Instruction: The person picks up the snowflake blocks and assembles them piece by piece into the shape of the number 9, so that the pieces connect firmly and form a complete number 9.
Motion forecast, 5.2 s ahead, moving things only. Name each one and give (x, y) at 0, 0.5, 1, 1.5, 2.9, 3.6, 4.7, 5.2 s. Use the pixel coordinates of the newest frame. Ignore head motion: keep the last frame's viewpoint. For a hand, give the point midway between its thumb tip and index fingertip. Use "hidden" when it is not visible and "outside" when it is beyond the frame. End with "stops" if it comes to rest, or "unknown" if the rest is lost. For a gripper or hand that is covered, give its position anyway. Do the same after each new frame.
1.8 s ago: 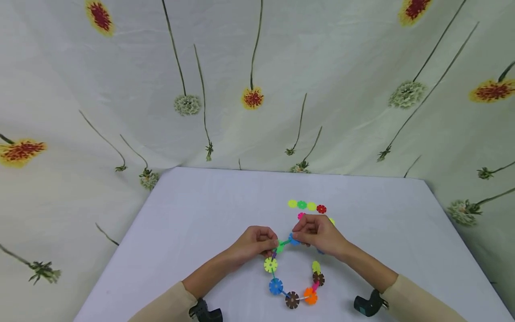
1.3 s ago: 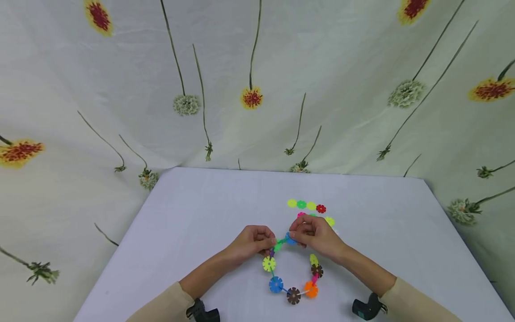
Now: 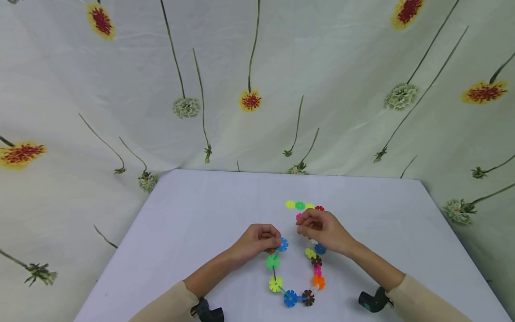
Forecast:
white snowflake block: (314, 240) (314, 240) (314, 238) (304, 241) (286, 242) stops
right hand: (288, 228) (304, 237) (302, 239) (295, 239) (278, 242) (279, 245) (308, 245) (309, 247)

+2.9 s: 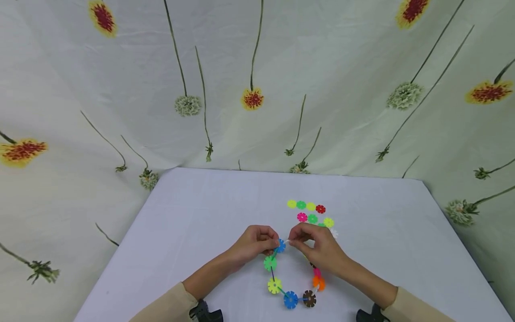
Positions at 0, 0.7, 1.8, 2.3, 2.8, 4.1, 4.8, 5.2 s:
blue snowflake block: hidden hidden (321, 246) (321, 245) (320, 242) (296, 243) (296, 243) (296, 248)
right hand: (279, 241) (280, 244) (309, 245) (311, 246) (310, 244) (288, 237) (286, 237) (286, 243)

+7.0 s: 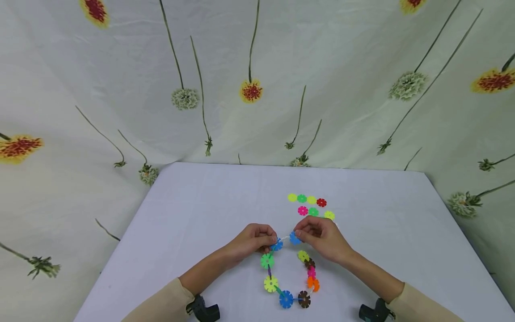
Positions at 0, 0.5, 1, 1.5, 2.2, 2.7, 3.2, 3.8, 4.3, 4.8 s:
multicolored snowflake block assembly: (290, 272) (292, 271) (291, 273) (291, 273) (293, 273) (291, 258) (290, 259) (291, 268) (289, 277) (289, 278)
white snowflake block: (285, 238) (285, 239) (288, 242) (289, 241) (289, 240) (282, 230) (277, 232) (277, 244) (276, 250) (277, 251)
blue snowflake block: (295, 238) (295, 241) (297, 244) (297, 245) (298, 243) (291, 227) (285, 228) (284, 238) (285, 245) (286, 247)
left hand: (267, 242) (268, 242) (271, 242) (272, 240) (272, 241) (266, 231) (261, 233) (268, 239) (273, 244) (274, 245)
right hand: (285, 233) (285, 236) (285, 238) (285, 238) (287, 237) (287, 224) (292, 236) (287, 240) (287, 248) (287, 251)

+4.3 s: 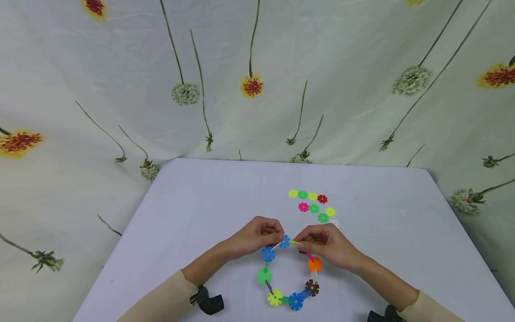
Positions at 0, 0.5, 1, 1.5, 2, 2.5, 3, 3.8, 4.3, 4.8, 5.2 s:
green snowflake block: (323, 218) (323, 218) (323, 218) (323, 217) (323, 215) (324, 217) (321, 216) (314, 221) (306, 227) (298, 232) (295, 237)
right hand: (287, 245) (287, 247) (288, 244) (298, 230) (312, 216) (312, 217) (312, 216) (306, 219) (299, 226) (292, 231) (289, 237)

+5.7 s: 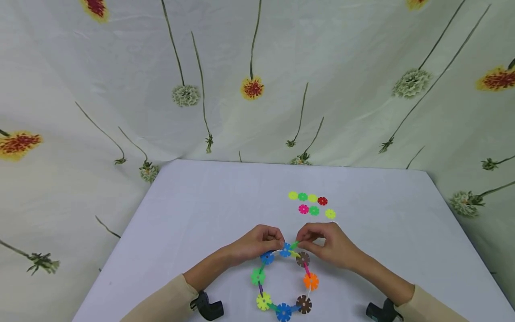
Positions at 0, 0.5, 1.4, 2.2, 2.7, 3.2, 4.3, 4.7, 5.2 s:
multicolored snowflake block assembly: (285, 280) (288, 282) (290, 290) (289, 285) stops
white snowflake block: (276, 251) (278, 254) (278, 263) (275, 259) stops
blue snowflake block: (286, 250) (287, 252) (287, 260) (284, 255) stops
white snowflake block: hidden (335, 224) (335, 224) (335, 224) (335, 224) (331, 224) (311, 238) (303, 243) (300, 241)
right hand: (288, 244) (288, 248) (289, 254) (324, 226) (325, 225) (321, 224) (300, 235) (295, 238) (291, 238)

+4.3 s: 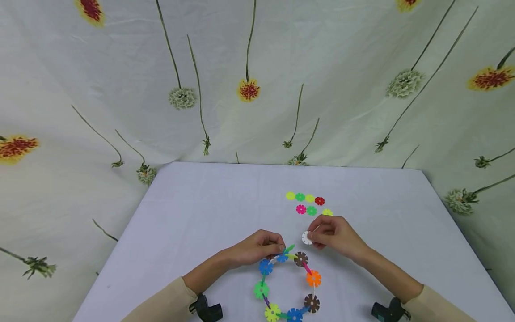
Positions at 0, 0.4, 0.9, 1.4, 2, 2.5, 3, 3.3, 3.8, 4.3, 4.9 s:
white snowflake block: (307, 237) (300, 242) (297, 241) (298, 239) (298, 238) (298, 237) (302, 235) (307, 232) (299, 235) stops
left hand: (273, 251) (273, 252) (273, 250) (274, 247) (275, 246) stops

